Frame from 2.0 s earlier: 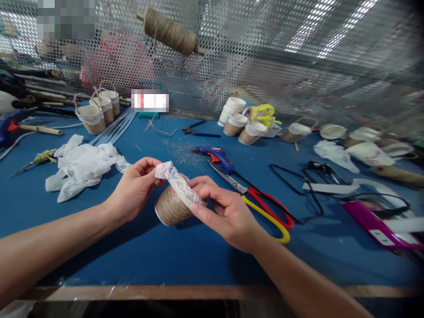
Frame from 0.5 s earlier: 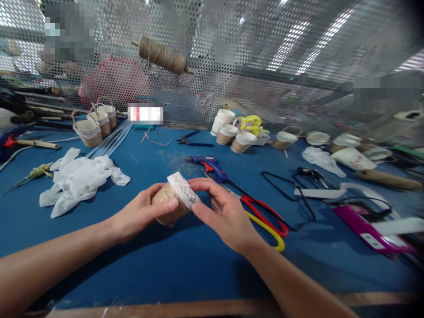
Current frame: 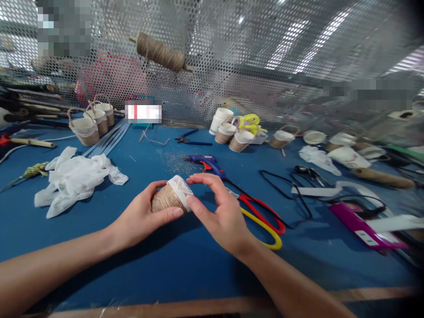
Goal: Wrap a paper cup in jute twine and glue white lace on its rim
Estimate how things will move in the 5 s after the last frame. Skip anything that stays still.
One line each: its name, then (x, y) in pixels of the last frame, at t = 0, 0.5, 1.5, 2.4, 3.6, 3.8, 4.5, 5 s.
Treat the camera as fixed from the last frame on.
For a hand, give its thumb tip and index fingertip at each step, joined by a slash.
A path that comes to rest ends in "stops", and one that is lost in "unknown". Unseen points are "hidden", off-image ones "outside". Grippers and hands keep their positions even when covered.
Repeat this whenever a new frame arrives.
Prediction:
twine-wrapped paper cup: (170, 197) (172, 199) (174, 206) (170, 196) (171, 196) (170, 194) (172, 198) (172, 194)
white lace strip: (182, 191) (182, 193) (186, 197) (180, 189) (182, 216) (184, 209) (186, 211) (182, 210)
blue hot glue gun: (208, 163) (208, 163) (208, 163) (208, 163) (208, 163) (208, 163) (209, 164) (215, 150)
left hand: (182, 208)/(170, 186) (180, 217)/(166, 177) (184, 202)/(174, 192) (179, 211)/(164, 174) (174, 212)/(165, 178) (174, 211)/(165, 176) (177, 212)/(172, 190) (174, 199)/(172, 186)
right hand: (192, 196)/(192, 182) (190, 195)/(194, 175) (195, 192)/(196, 174) (189, 197)/(188, 188) (195, 214)/(202, 228) (196, 194)/(199, 202) (215, 162)/(216, 160) (214, 165)/(215, 157)

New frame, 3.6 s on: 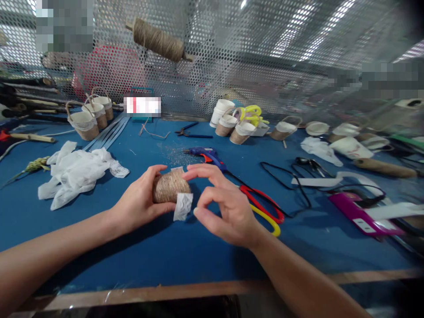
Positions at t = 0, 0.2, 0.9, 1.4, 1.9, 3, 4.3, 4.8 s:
white lace strip: (183, 207) (185, 200) (187, 202) (183, 200) (181, 203) (181, 190) stops
blue hot glue gun: (210, 156) (210, 156) (210, 156) (216, 142) (215, 156) (220, 147) (217, 149) (217, 149)
red and yellow scissors: (257, 205) (257, 205) (257, 205) (257, 205) (257, 205) (257, 205) (241, 193) (267, 203)
long translucent glue stick: hidden hidden hidden hidden hidden hidden (79, 120) (156, 127)
left hand: (175, 202)/(166, 170) (175, 202)/(165, 169) (178, 202)/(173, 181) (175, 189)/(173, 178) (173, 193)/(171, 182) (112, 136)/(111, 130) (55, 128)/(54, 141) (106, 160)/(111, 173)
right hand: (195, 203)/(203, 217) (196, 184)/(200, 192) (215, 155)/(217, 153) (214, 158)/(216, 150) (214, 168)/(215, 159) (213, 154)/(215, 159) (251, 205)/(239, 182) (248, 207)/(235, 204)

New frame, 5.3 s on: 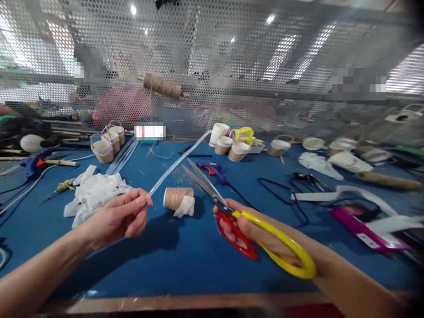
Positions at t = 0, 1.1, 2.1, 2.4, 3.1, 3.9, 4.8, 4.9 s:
red and yellow scissors: (237, 217) (205, 192) (207, 191) (227, 200) (224, 214) stops
long translucent glue stick: (178, 163) (163, 177) (131, 200) (165, 164) hidden hidden (164, 158) (160, 162)
short glue stick piece: hidden hidden (169, 163) (172, 167) (146, 145) (145, 153) stops
left hand: (148, 197)/(151, 206) (167, 174)/(175, 181) (155, 171)/(156, 181) (169, 171)/(162, 173) (141, 160)/(137, 162) (221, 147)/(217, 158) (168, 157)/(166, 157) (167, 161)/(165, 160)
right hand: (238, 218)/(219, 217) (190, 197)/(193, 196) (191, 196)/(202, 197) (224, 204)/(225, 196) (221, 198)/(225, 193) (211, 174)/(213, 172) (222, 164)/(218, 173) (218, 168)/(212, 174)

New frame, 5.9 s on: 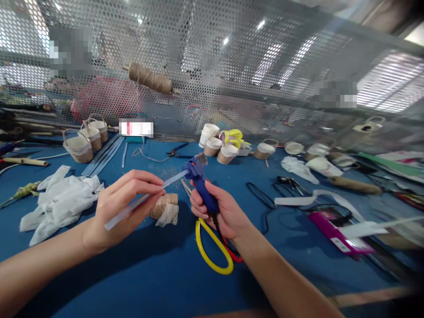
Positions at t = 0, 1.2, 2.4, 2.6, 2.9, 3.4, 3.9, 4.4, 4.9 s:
blue hot glue gun: (198, 177) (196, 181) (192, 181) (190, 181) (200, 178) (221, 166) (210, 173) (200, 178) (218, 167)
long translucent glue stick: (146, 198) (142, 222) (145, 226) (143, 231) (184, 243) (304, 229) (292, 172) (276, 189) (275, 186)
left hand: (157, 194)/(161, 193) (173, 199)/(168, 215) (175, 197)/(166, 210) (176, 195)/(171, 208) (165, 189)/(158, 199) (160, 202)/(151, 205) (163, 219)/(168, 193) (155, 213)/(154, 191) (155, 215)/(155, 188)
right hand: (202, 182)/(194, 185) (195, 204)/(188, 206) (193, 202)/(188, 207) (183, 205)/(184, 201) (191, 195)/(193, 191) (204, 188)/(210, 194) (203, 194)/(202, 207) (199, 207)/(196, 204) (208, 183)/(214, 183)

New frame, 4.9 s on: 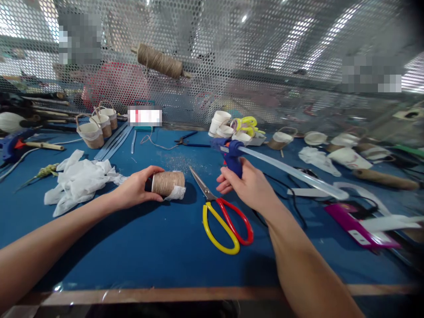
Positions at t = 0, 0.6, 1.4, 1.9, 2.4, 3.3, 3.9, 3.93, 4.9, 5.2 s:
twine-wrapped paper cup: (168, 184) (165, 177) (158, 170) (158, 169) (159, 170) (159, 170) (160, 171) stops
white lace strip: (176, 193) (171, 192) (166, 182) (166, 183) (167, 183) (167, 183) (167, 186) (167, 186) (168, 187) (170, 192)
blue hot glue gun: (229, 153) (217, 160) (230, 184) (228, 184) (229, 182) (229, 179) (231, 177) (231, 177) (232, 178) (234, 173)
long translucent glue stick: (291, 171) (290, 151) (304, 194) (302, 193) (303, 188) (303, 180) (305, 178) (305, 177) (309, 175) (313, 173)
left hand: (164, 198)/(164, 174) (164, 176)/(162, 166) (156, 168)/(154, 162) (156, 169)/(155, 162) (157, 170)/(156, 163) (156, 170)/(155, 163) (158, 174)/(155, 162) (158, 174)/(155, 162) (157, 177)/(155, 161) (158, 181)/(157, 163)
right hand: (218, 169)/(224, 169) (214, 184)/(213, 182) (210, 199)/(214, 204) (207, 197)/(220, 208) (210, 196)/(220, 207) (213, 193)/(216, 202) (215, 190)/(216, 196) (215, 190)/(216, 197) (218, 192)/(220, 203) (219, 186)/(216, 193)

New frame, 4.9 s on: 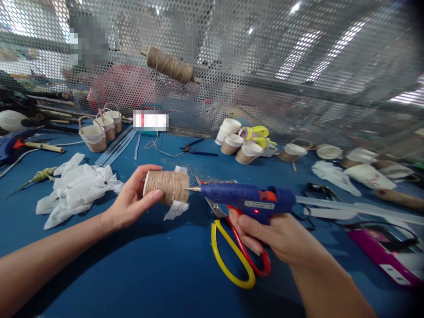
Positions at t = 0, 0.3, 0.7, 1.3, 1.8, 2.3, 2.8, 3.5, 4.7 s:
blue hot glue gun: (250, 199) (251, 192) (253, 197) (252, 197) (253, 195) (254, 191) (247, 199) (247, 193) (247, 193)
right hand: (233, 215)/(234, 226) (235, 207)/(229, 214) (236, 215)/(245, 233) (235, 213)/(239, 228) (234, 210)/(232, 222) (237, 207)/(237, 222) (234, 219)/(232, 228) (234, 207)/(231, 218) (235, 210)/(234, 225)

